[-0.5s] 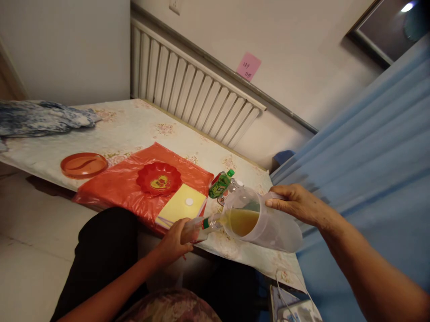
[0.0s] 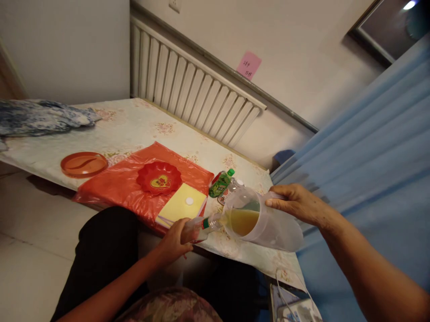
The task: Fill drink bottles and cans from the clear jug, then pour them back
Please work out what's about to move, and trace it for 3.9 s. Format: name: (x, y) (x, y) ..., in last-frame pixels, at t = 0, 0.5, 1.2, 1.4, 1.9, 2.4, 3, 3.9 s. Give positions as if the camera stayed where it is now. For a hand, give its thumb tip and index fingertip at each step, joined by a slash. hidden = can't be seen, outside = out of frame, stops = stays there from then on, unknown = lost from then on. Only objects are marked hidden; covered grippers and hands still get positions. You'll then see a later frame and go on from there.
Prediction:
clear plastic jug: (261, 221) (260, 220) (239, 215) (225, 200) (172, 161) (163, 164) stops
clear bottle with red and green label: (199, 227) (198, 227) (189, 223) (183, 224) (173, 223) (171, 219) (173, 221) (188, 229)
white bottle cap: (189, 200) (189, 200) (189, 200) (189, 200) (189, 200) (189, 200) (195, 204) (210, 212)
left hand: (190, 244)/(190, 220) (190, 244)/(190, 221) (186, 240)/(183, 217) (180, 240)/(178, 217) (174, 241)/(171, 218) (169, 239)/(166, 217) (172, 238)/(169, 217) (188, 244)/(186, 221)
right hand: (264, 201)/(277, 209) (263, 201)/(276, 208) (260, 198)/(266, 207) (251, 182)/(253, 195) (198, 152)/(197, 161) (186, 162)/(181, 169) (187, 204)/(185, 199) (210, 217)/(201, 206)

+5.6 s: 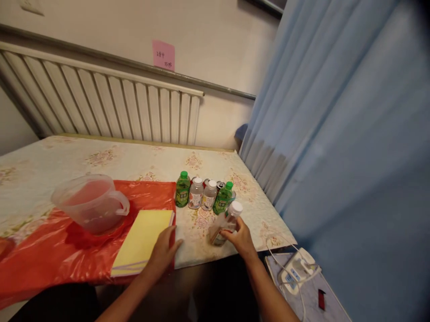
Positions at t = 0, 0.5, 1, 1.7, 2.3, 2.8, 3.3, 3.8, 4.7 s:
clear bottle with red and green label: (224, 225) (240, 206) (237, 204) (236, 205) (236, 205) (236, 205) (236, 205) (237, 204) (225, 223)
white bottle cap: (236, 207) (248, 193) (245, 191) (244, 192) (244, 192) (244, 192) (244, 192) (244, 190) (231, 206)
left hand: (179, 239)/(176, 227) (159, 233)/(156, 226) (158, 234)/(156, 227) (155, 234)/(155, 225) (146, 237)/(138, 217) (148, 238)/(141, 217) (150, 235)/(144, 214) (154, 236)/(154, 230) (185, 246)/(188, 239)
right hand: (222, 231)/(227, 218) (236, 209)/(242, 203) (234, 207)/(240, 198) (230, 228)/(228, 221) (182, 235)/(184, 208) (185, 235)/(187, 209) (186, 234)/(188, 207) (228, 215)/(239, 205) (222, 226)/(226, 215)

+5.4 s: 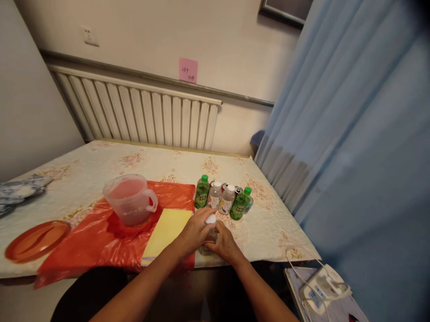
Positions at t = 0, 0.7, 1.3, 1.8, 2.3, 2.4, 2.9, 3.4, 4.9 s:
clear bottle with red and green label: (209, 236) (192, 219) (153, 178) (155, 170) (147, 164) (145, 164) (147, 167) (153, 194) (73, 233)
white bottle cap: (210, 218) (141, 240) (123, 260) (119, 262) (119, 261) (118, 261) (118, 261) (98, 229) (36, 214)
left hand: (211, 223)/(218, 210) (142, 235)/(144, 233) (123, 261)/(127, 253) (121, 260)/(124, 255) (119, 259)/(126, 254) (118, 260)/(126, 254) (119, 260)/(124, 253) (99, 231)/(106, 221) (55, 217)/(52, 202)
right hand: (205, 243)/(207, 224) (189, 230)/(192, 209) (158, 182)/(150, 170) (157, 170)/(147, 166) (136, 166)/(134, 166) (132, 168)/(132, 168) (137, 173)/(132, 172) (151, 205)/(149, 187) (167, 246)/(163, 223)

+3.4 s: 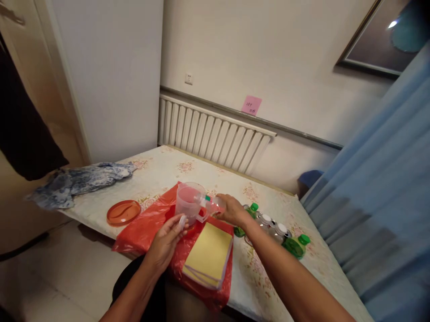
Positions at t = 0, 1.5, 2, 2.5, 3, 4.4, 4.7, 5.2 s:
clear bottle with red and green label: (215, 205) (163, 216) (173, 180) (184, 177) stops
white bottle cap: (183, 221) (155, 194) (172, 166) (186, 167) stops
green tea bottle: (295, 247) (295, 247) (295, 247) (295, 247) (295, 247) hidden (259, 258) (234, 226)
green bottle cap: (304, 240) (304, 240) (304, 240) (304, 240) (304, 240) hidden (272, 245) (206, 228)
left hand: (183, 223)/(184, 215) (164, 201)/(162, 189) (174, 170)/(175, 162) (188, 170)/(188, 165) (185, 172)/(185, 160) (253, 249)/(254, 240) (263, 249)/(275, 235) (209, 232)/(207, 224)
right hand: (215, 215)/(215, 198) (222, 262)/(221, 236) (232, 275)/(229, 256) unknown

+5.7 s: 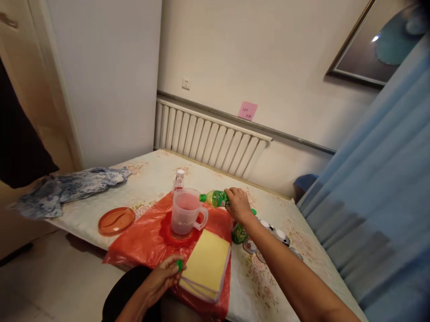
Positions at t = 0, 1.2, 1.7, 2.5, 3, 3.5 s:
green tea bottle: (219, 199) (217, 185) (215, 185) (211, 197) (216, 232) (216, 243)
green bottle cap: (180, 265) (180, 263) (180, 264) (178, 254) (196, 224) (205, 234)
left hand: (180, 266)/(182, 259) (180, 265)/(183, 257) (180, 264)/(183, 257) (180, 255)/(180, 250) (196, 229)/(197, 221) (202, 237)/(209, 230)
right hand: (228, 204)/(224, 191) (213, 189)/(213, 181) (210, 188)/(208, 182) (218, 202)/(218, 194) (222, 245)/(220, 228) (224, 259)/(222, 239)

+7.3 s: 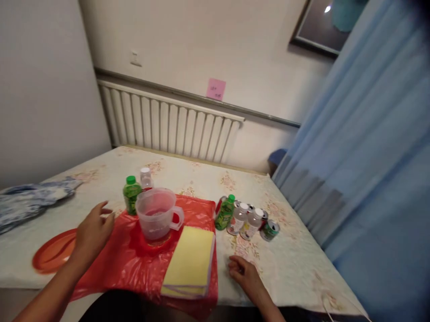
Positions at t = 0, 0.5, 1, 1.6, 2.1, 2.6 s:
clear bottle with white and yellow label: (251, 224) (253, 224) (254, 224) (239, 263) (242, 267) (222, 234)
white bottle cap: (259, 212) (260, 212) (260, 212) (242, 249) (255, 259) (177, 262)
left hand: (113, 215)/(109, 201) (158, 271)/(157, 261) (178, 279)/(176, 269) (242, 262)/(250, 240) (253, 266)/(256, 255) (179, 257)/(180, 252)
right hand: (231, 271)/(228, 260) (255, 234)/(263, 229) (249, 226)/(257, 224) (236, 274)/(242, 253) (233, 276)/(243, 256) (222, 244)/(225, 225)

